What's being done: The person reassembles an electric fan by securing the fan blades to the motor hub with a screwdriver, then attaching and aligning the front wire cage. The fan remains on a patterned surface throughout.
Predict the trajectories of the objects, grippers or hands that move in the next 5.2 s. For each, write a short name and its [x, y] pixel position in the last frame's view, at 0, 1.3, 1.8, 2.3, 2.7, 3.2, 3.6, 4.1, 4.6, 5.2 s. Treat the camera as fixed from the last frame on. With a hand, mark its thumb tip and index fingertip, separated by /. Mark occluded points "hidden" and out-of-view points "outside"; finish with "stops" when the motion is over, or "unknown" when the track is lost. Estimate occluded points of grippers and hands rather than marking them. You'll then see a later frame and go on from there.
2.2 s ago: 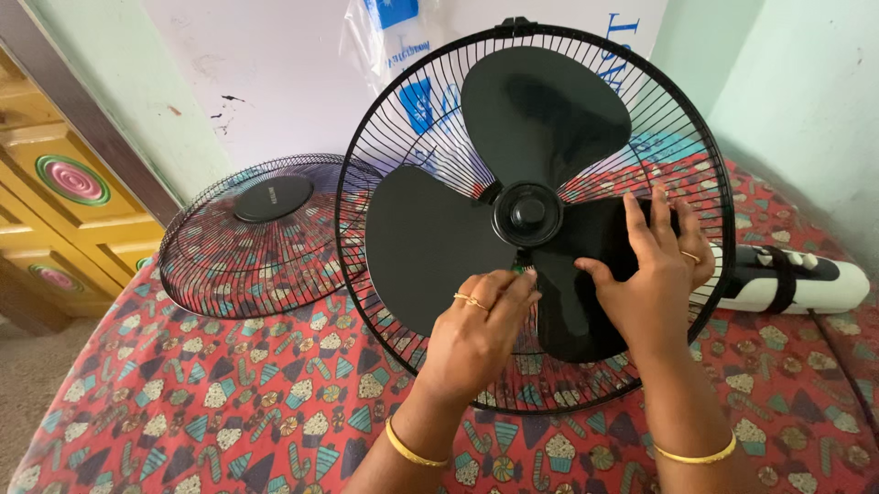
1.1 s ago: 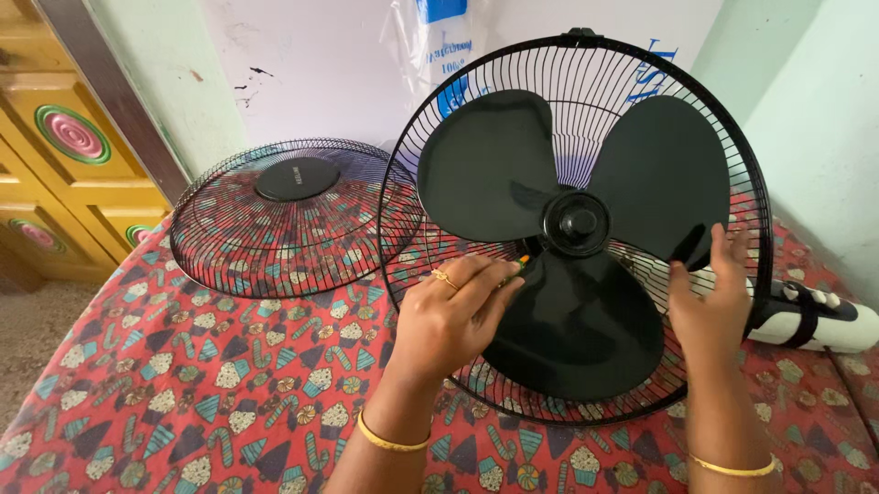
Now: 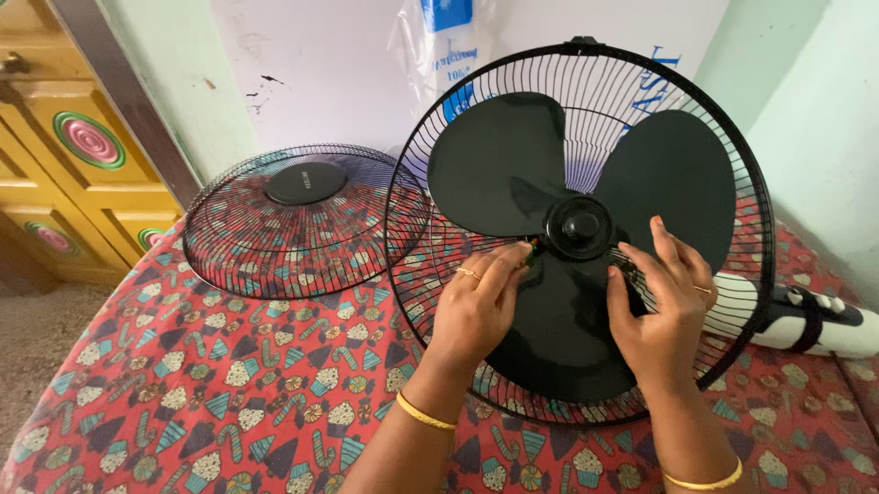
green and orange screwdriver: [529, 254] [531, 250] [458, 250] [519, 250] [564, 281] [573, 295] [573, 283] hidden hidden [599, 264]
left hand: [522, 269]/[525, 249] [526, 269]/[524, 261] [425, 247]/[424, 245] [516, 264]/[503, 254] [565, 307]/[557, 294] [578, 330]/[579, 319] [584, 319]/[590, 292] [600, 282]/[592, 269] [603, 263]/[616, 263] [608, 268]/[606, 260]
right hand: [613, 272]/[622, 251] [615, 282]/[632, 279] [690, 256]/[757, 238] [623, 291]/[668, 230] [653, 261]/[725, 223] [632, 271]/[734, 220] [630, 269]/[729, 219] [645, 270]/[731, 230] [584, 293]/[644, 210] [586, 309]/[611, 220]

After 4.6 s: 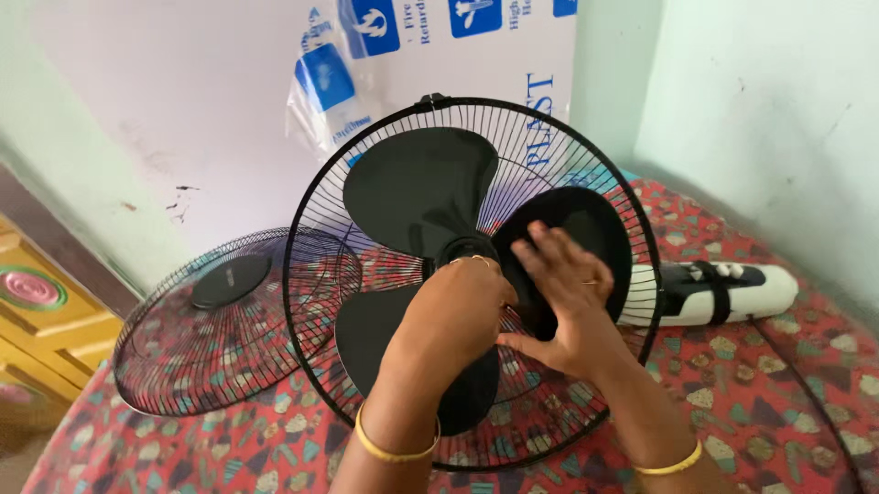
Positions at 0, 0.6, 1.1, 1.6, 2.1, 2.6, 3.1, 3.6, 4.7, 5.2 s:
black three-blade fan propeller: [467, 261] [481, 256] [485, 259] [487, 260] [485, 259] [486, 261] [501, 258] [501, 258] [498, 261] [470, 262]
green and orange screwdriver: hidden [497, 306] [502, 300] [508, 294] [506, 292] [500, 295] [502, 292] [504, 292] [491, 270] [349, 254]
left hand: [499, 305]/[514, 300] [504, 309]/[505, 299] [506, 303]/[501, 293] [502, 309]/[497, 298] [506, 307]/[499, 296] [493, 309]/[488, 309] [494, 307]/[490, 306] [499, 305]/[491, 304] [481, 294]/[462, 287] [332, 264]/[303, 257]
right hand: [498, 333]/[526, 242] [514, 342]/[507, 254] [514, 310]/[511, 262] [518, 309]/[513, 268] [515, 303]/[511, 273] [514, 298]/[512, 275] [586, 258]/[624, 220] [589, 260]/[642, 222] [531, 288]/[602, 210] [488, 364]/[530, 358]

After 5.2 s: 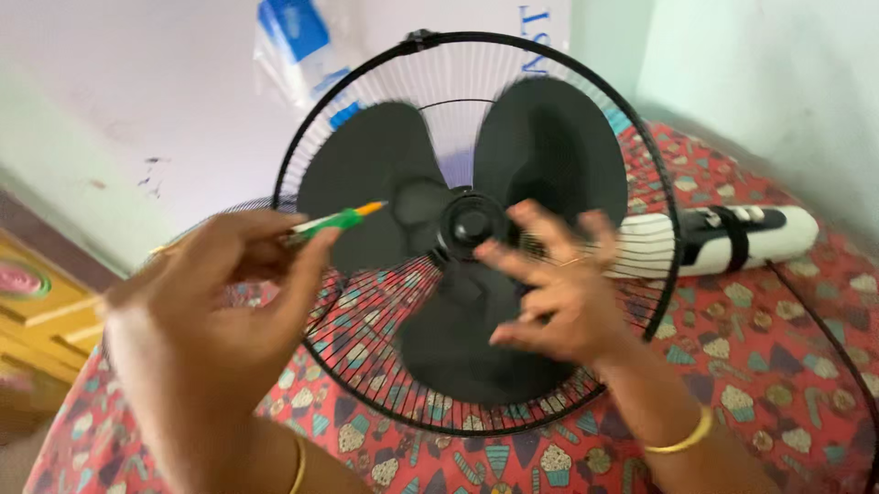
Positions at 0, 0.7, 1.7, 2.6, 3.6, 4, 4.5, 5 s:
black three-blade fan propeller: [472, 225] [464, 222] [437, 217] [429, 219] [433, 207] [440, 213] [451, 213] [461, 217]
green and orange screwdriver: [334, 221] [399, 264] [379, 263] [324, 200] [384, 241] [417, 252] [448, 249] [449, 261]
left hand: [315, 234]/[280, 227] [400, 273]/[384, 263] [374, 274]/[363, 261] [326, 192]/[304, 181] [389, 256]/[370, 233] [419, 269]/[403, 246] [433, 260]/[415, 258] [444, 276]/[420, 273]
right hand: [495, 335]/[539, 325] [546, 259]/[601, 178] [559, 277]/[567, 252] [451, 266]/[444, 177] [495, 286]/[483, 270] [504, 221]/[519, 179] [514, 219]/[572, 137] [563, 265]/[521, 179]

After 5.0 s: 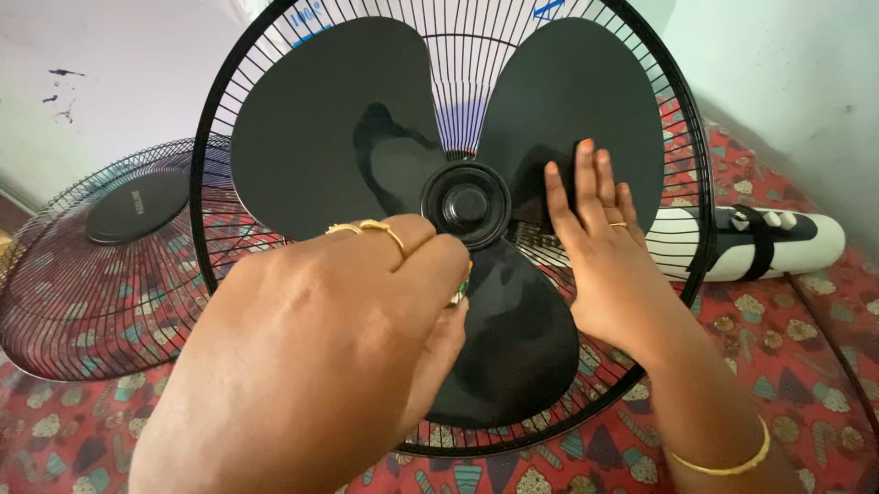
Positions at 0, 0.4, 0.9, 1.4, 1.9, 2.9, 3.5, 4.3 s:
green and orange screwdriver: [461, 287] [473, 283] [489, 277] [474, 286] hidden hidden hidden hidden
left hand: [451, 309]/[414, 302] [463, 324]/[434, 322] [466, 332]/[430, 329] [450, 328]/[422, 318] [448, 333]/[430, 333] [472, 284]/[466, 286] [498, 278]/[495, 274] [502, 280]/[494, 286]
right hand: [579, 274]/[547, 161] [545, 319]/[531, 224] [535, 323]/[535, 290] [537, 264]/[533, 265] [500, 287]/[533, 171] [532, 234]/[632, 144] [534, 231]/[626, 144] [547, 226]/[683, 143]

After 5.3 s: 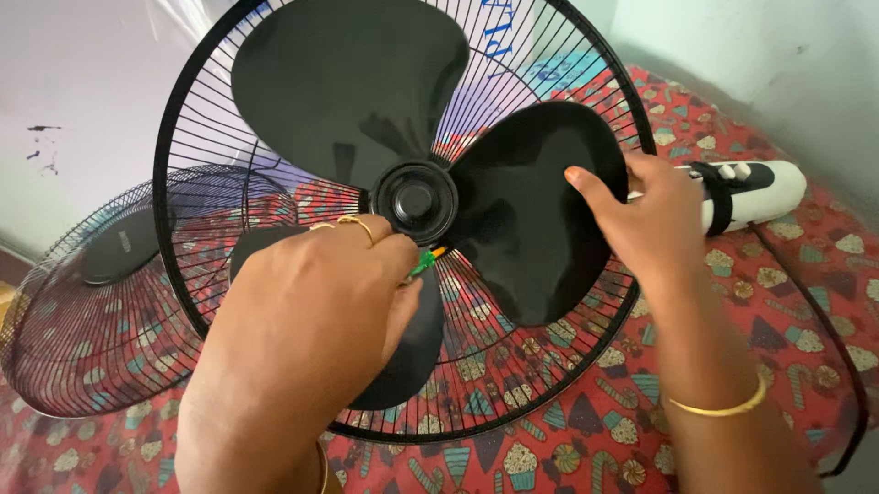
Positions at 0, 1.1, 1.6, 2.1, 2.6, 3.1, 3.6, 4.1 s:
black three-blade fan propeller: [415, 202] [416, 197] [400, 197] [397, 197] [392, 200] [391, 197] [400, 193] [399, 198]
green and orange screwdriver: [423, 262] [386, 261] [332, 230] [328, 240] hidden hidden hidden hidden
left hand: [406, 281]/[389, 275] [373, 260]/[357, 267] [325, 236]/[304, 233] [318, 254]/[299, 245] [328, 253]/[329, 267] [374, 263]/[379, 266] [399, 262]/[398, 269] [424, 252]/[424, 255]
right hand: [573, 174]/[604, 166] [508, 227]/[534, 226] [467, 276]/[488, 251] [481, 251]/[489, 243] [491, 214]/[501, 206] [516, 185]/[549, 156] [538, 177]/[590, 140] [540, 174]/[596, 138]

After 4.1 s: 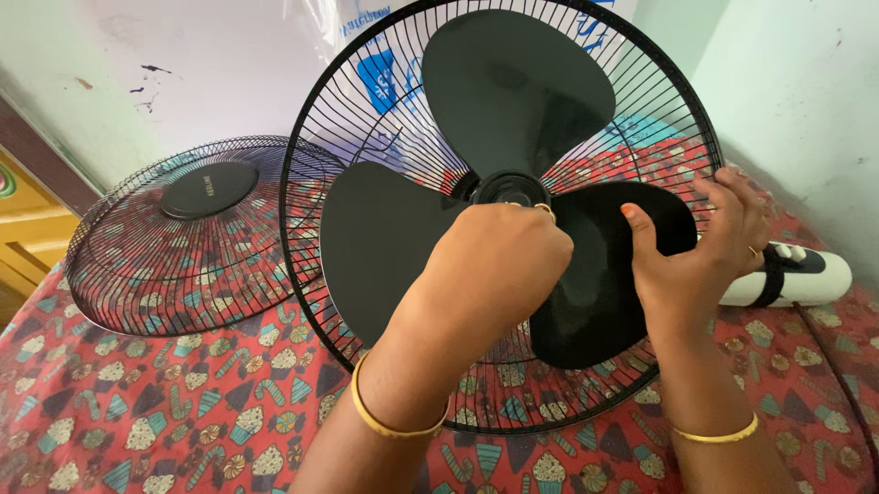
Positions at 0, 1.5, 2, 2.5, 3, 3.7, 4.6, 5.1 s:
left hand: [529, 257]/[529, 260] [529, 269]/[526, 276] [567, 291]/[559, 296] [518, 233]/[501, 214] [510, 235]/[494, 216] [525, 248]/[505, 229] [529, 251]/[505, 237] [528, 259]/[503, 249]
right hand: [630, 214]/[695, 193] [655, 200]/[686, 196] [651, 198]/[687, 194] [658, 234]/[650, 278] [688, 360]/[640, 361] [637, 199]/[676, 148] [705, 197]/[682, 253] [599, 234]/[619, 196]

